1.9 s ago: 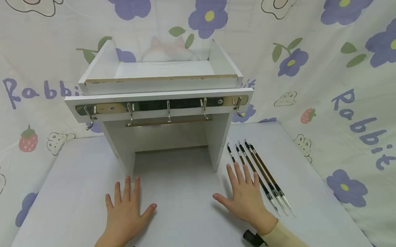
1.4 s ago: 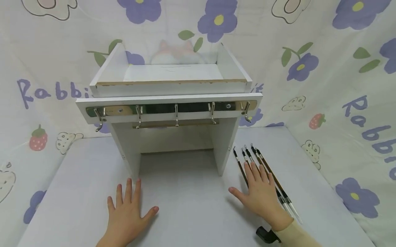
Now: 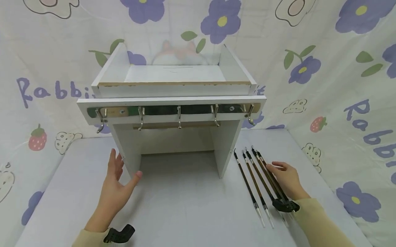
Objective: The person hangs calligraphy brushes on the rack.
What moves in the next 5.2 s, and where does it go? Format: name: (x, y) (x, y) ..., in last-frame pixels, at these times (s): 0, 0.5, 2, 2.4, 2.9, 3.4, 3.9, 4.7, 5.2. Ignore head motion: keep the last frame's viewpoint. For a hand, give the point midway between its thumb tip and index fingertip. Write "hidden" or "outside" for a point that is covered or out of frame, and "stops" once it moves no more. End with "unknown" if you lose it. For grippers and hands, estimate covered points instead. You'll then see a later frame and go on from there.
reddish-brown calligraphy brush with black ends: (273, 178) (274, 177) (283, 160) (281, 156) (276, 157) (274, 158) (273, 157) (256, 156) (243, 154)
left hand: (138, 158) (140, 148) stops
right hand: (267, 160) (266, 163) (274, 146) (272, 147) (268, 153) (265, 151) (265, 150) (252, 151) (242, 150)

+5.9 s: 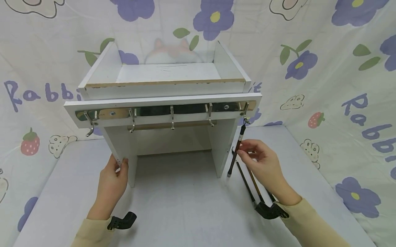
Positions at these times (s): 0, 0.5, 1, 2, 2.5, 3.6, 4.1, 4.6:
brown calligraphy brush with black ends: (266, 175) (266, 175) (266, 175) (266, 175) (266, 175) (276, 156) (278, 147) (268, 153)
right hand: (240, 147) (252, 143) (259, 151) (260, 162) (260, 163) (269, 147) (273, 143) (264, 150)

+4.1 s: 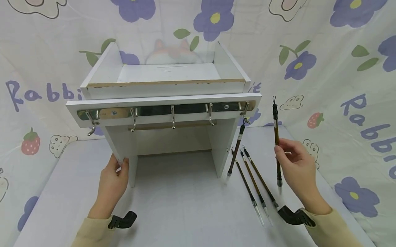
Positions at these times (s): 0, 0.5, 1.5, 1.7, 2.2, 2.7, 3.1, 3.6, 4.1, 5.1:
brown calligraphy brush with black ends: (277, 146) (267, 152) (245, 159) (243, 159) (239, 162) (235, 161) (234, 161) (227, 162) (216, 160) (206, 155)
right hand: (272, 143) (263, 150) (243, 157) (241, 158) (237, 160) (234, 160) (234, 160) (228, 161) (216, 160) (223, 158)

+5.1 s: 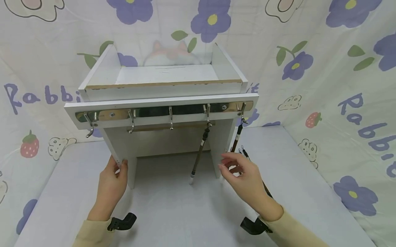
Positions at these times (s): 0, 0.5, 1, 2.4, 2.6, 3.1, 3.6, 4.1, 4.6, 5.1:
brown calligraphy brush with pointed tip: (251, 167) (251, 167) (251, 167) (251, 167) (257, 177) (257, 176) (262, 175) (267, 168) (264, 160) (265, 150)
right hand: (222, 159) (240, 157) (248, 156) (255, 167) (256, 168) (256, 168) (259, 167) (262, 158) (262, 150) (266, 145)

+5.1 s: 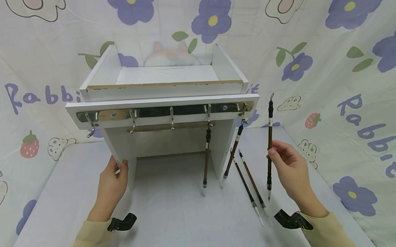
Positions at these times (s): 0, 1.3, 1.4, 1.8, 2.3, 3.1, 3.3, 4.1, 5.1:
brown calligraphy brush with pointed tip: (270, 148) (231, 162) (228, 165) (217, 169) (210, 169) (209, 169) (206, 168) (196, 170) (179, 162)
right hand: (266, 145) (232, 161) (229, 163) (218, 167) (211, 167) (209, 165) (207, 164) (200, 170) (185, 166)

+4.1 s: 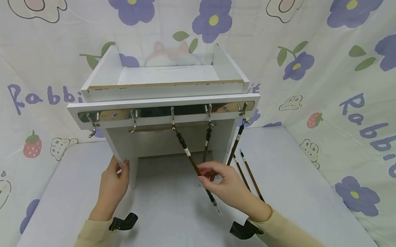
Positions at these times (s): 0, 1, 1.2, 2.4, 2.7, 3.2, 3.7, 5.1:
brown calligraphy brush with pointed tip: (197, 170) (180, 162) (180, 161) (176, 158) stops
right hand: (201, 170) (186, 165) (186, 165) (229, 167) (240, 167) (248, 164) (249, 163) (249, 167)

